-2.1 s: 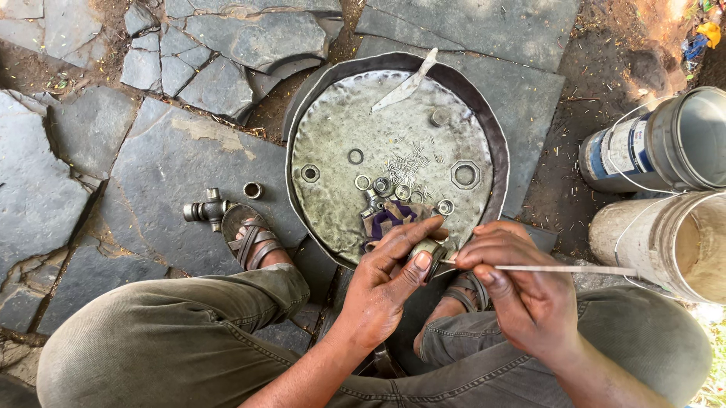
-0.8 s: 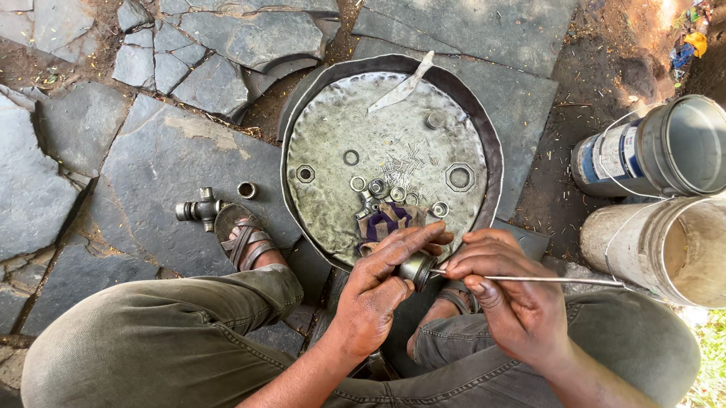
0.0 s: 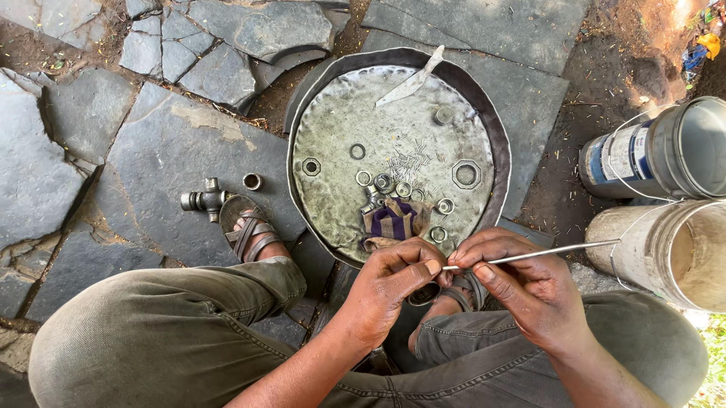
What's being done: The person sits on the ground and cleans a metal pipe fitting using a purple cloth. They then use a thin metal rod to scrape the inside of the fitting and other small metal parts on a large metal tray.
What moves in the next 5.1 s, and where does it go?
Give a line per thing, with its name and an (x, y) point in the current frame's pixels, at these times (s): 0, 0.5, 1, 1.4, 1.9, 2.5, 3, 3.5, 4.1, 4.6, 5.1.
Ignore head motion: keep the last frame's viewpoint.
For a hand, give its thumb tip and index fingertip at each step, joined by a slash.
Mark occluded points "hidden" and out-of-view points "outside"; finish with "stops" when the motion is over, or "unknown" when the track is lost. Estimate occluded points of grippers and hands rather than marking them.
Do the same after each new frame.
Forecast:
cylindrical metal pipe fitting: (420, 290) (416, 275) (419, 262) (452, 261) (495, 217) (509, 238) (519, 236) (515, 250) (463, 264) (450, 236) (438, 220)
thin metal rod: (531, 254) (552, 246) (457, 280) (520, 286) (553, 234) (573, 264) (572, 256) (559, 268) (511, 288) (495, 259) (486, 247)
purple and tan striped cloth: (394, 220) (394, 220) (394, 220) (394, 220) (405, 224) (394, 244) (410, 243) (408, 263) (393, 284) (404, 253) (413, 251)
left hand: (432, 261)/(443, 275) (415, 236)/(437, 259) (389, 227)/(426, 213) (405, 229)/(450, 232) (396, 228)/(382, 213) (396, 242)/(391, 241) (400, 263)/(399, 250) (411, 278)/(399, 268) (406, 266)/(397, 258) (408, 212)/(407, 210) (409, 198)/(415, 198)
right hand: (478, 271)/(464, 264) (506, 249)/(486, 238) (422, 295)/(426, 239) (460, 292)/(465, 238) (502, 240)/(515, 187) (510, 262)/(520, 205) (519, 253)/(535, 202) (515, 263)/(528, 221) (464, 282)/(478, 241) (457, 253)/(465, 214) (444, 242)/(457, 199)

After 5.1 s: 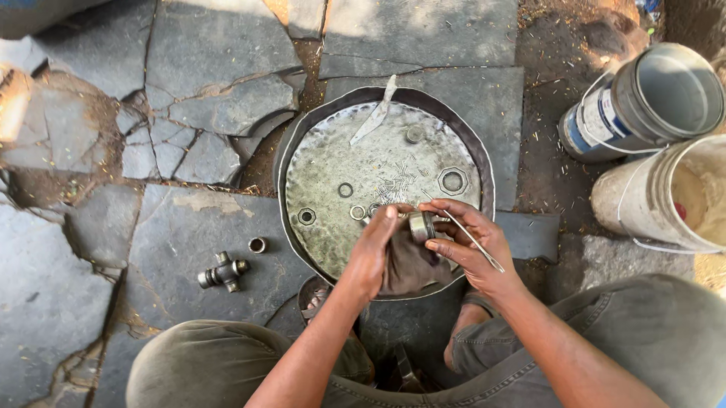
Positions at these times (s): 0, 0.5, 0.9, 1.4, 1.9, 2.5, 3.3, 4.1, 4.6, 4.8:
cylindrical metal pipe fitting: (423, 227) (399, 222) (394, 222) (393, 222) (400, 226) (396, 226) (397, 225) (394, 224) (394, 224) (397, 232)
thin metal rod: (472, 239) (486, 222) (455, 264) (434, 278) (442, 273) (447, 271) (443, 272) (451, 275) (445, 281) (447, 281)
purple and tan striped cloth: (411, 261) (401, 259) (396, 259) (393, 265) (394, 261) (382, 243) (369, 228) (372, 225) (371, 222) (364, 223)
left hand: (394, 213)/(401, 211) (401, 225)/(398, 208) (394, 216)/(390, 215) (387, 211)/(389, 220) (401, 219)/(391, 224) (406, 231)/(390, 217) (406, 241)/(390, 213) (405, 242)/(387, 212) (402, 243)/(386, 212) (403, 251)/(391, 217)
right hand: (433, 245)/(434, 203) (457, 216)/(444, 197) (434, 255)/(425, 245) (414, 259)/(402, 242) (421, 250)/(410, 233) (426, 249)/(417, 234) (420, 254)/(413, 235) (419, 258)/(411, 243) stops

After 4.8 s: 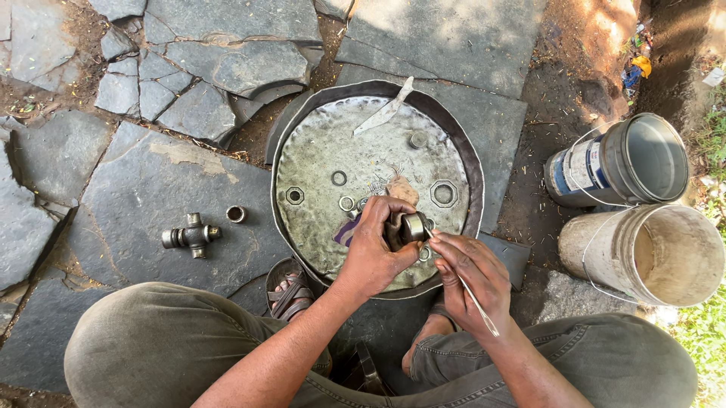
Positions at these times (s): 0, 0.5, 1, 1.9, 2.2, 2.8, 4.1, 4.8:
cylindrical metal pipe fitting: (412, 228) (411, 232) (408, 230) (409, 231) (407, 233) (408, 234) (423, 251) (431, 241)
thin metal rod: (462, 281) (463, 275) (459, 281) (457, 276) (460, 279) (459, 285) (494, 243) (471, 254)
purple and tan striped cloth: (381, 213) (387, 201) (385, 201) (389, 200) (392, 201) (393, 204) (430, 229) (417, 220)
left hand: (414, 248)/(409, 212) (412, 251)/(408, 215) (410, 250)/(409, 217) (407, 250)/(406, 217) (406, 252)/(407, 220) (405, 254)/(407, 223) (416, 274)/(422, 230) (431, 268)/(426, 211)
right hand: (433, 257)/(432, 239) (434, 254)/(433, 235) (432, 255)/(430, 240) (430, 255)/(427, 238) (433, 256)/(429, 241) (430, 260)/(428, 249) (476, 235)/(467, 221) (442, 247)/(432, 235)

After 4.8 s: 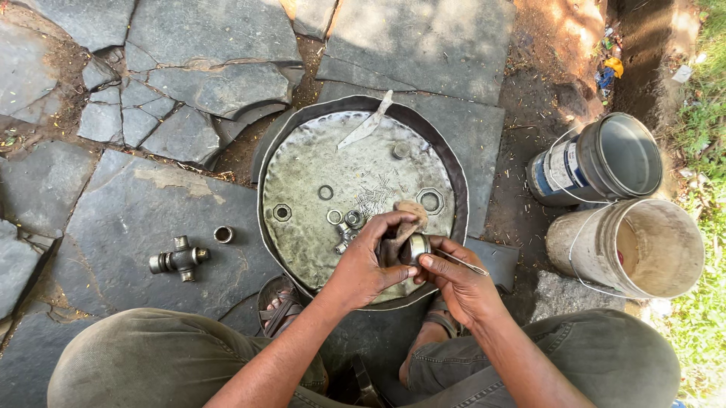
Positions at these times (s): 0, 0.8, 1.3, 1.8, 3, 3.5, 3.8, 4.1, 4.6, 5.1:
cylindrical metal pipe fitting: (417, 249) (393, 242) (391, 242) (394, 244) (396, 244) (399, 247) (402, 248) (411, 257) (404, 257) (389, 243)
thin metal rod: (457, 260) (464, 271) (437, 282) (438, 287) (435, 291) (441, 296) (463, 281) (453, 263) (437, 269) (435, 301)
purple and tan striped cloth: (402, 230) (326, 249) (323, 247) (323, 245) (325, 245) (329, 241) (333, 242) (348, 239) (325, 258) (313, 249)
left hand: (418, 276)/(410, 220) (399, 261)/(389, 230) (399, 257)/(391, 224) (393, 258)/(394, 223) (387, 256)/(395, 222) (385, 254)/(400, 224) (388, 257)/(403, 225) (399, 271)/(414, 232) (397, 269)/(397, 243) (385, 255)/(381, 234)
right hand: (428, 255)/(419, 244) (450, 260)/(428, 247) (423, 275)/(412, 271) (425, 279)/(417, 283) (422, 283)/(420, 284) (424, 289)/(425, 290) (442, 260)/(434, 262) (429, 255)/(416, 244) (405, 278)/(412, 241) (411, 288)/(413, 289)

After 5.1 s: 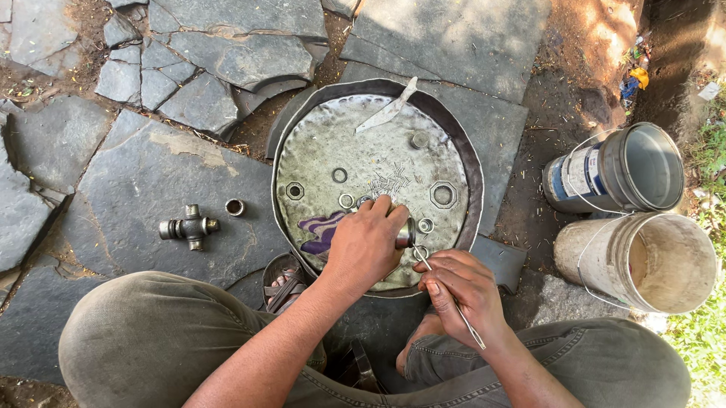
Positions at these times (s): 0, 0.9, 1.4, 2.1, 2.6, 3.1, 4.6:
cylindrical metal pipe fitting: (404, 233) (408, 241) (409, 246) (409, 248) (409, 247) (400, 237) (404, 242)
thin metal rod: (448, 296) (448, 289) (441, 300) (445, 297) (435, 292) (421, 296) (430, 300)
purple and tan striped cloth: (327, 232) (333, 227) (334, 229) (336, 227) (333, 240) (324, 256) (332, 231)
left hand: (399, 246)/(397, 224) (404, 243)/(405, 225) (399, 246)/(408, 228) (405, 247)/(410, 232) (401, 249)/(406, 231) (393, 249)/(392, 228) (390, 243)/(400, 227)
right hand: (425, 280)/(426, 282) (430, 269)/(428, 276) (415, 282)/(423, 280) (423, 278)/(427, 280) (411, 275)/(418, 274) (397, 290)/(410, 291) (401, 283)/(414, 286)

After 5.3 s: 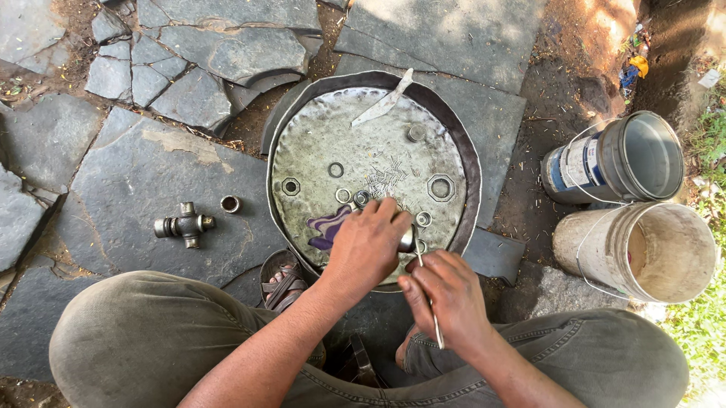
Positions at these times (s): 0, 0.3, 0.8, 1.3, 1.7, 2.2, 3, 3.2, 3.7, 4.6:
cylindrical metal pipe fitting: (404, 238) (397, 231) (399, 234) (399, 235) (402, 234) (414, 245) (393, 221) (388, 216) (418, 247) (403, 233)
thin metal rod: (429, 294) (418, 295) (425, 292) (425, 289) (434, 296) (446, 292) (473, 249) (472, 249) (461, 267) (455, 270)
purple and tan striped cloth: (330, 229) (326, 254) (344, 261) (340, 261) (326, 203) (345, 217) (407, 263) (406, 262) (340, 206) (328, 248)
left hand: (390, 241)/(399, 223) (397, 243)/(391, 226) (400, 253)/(391, 236) (398, 252)/(391, 235) (386, 234)/(396, 222) (407, 244)/(408, 231) (421, 251)/(413, 222) (420, 243)/(409, 216) (405, 252)/(420, 229) (396, 240)/(397, 223)
right hand: (398, 279)/(413, 281) (387, 293)/(407, 289) (393, 289)/(412, 284) (392, 287)/(414, 284) (401, 286)/(418, 286) (419, 281)/(428, 286) (500, 218)/(473, 264) (497, 218)/(478, 266) (428, 259)/(420, 249) (421, 268)/(428, 245)

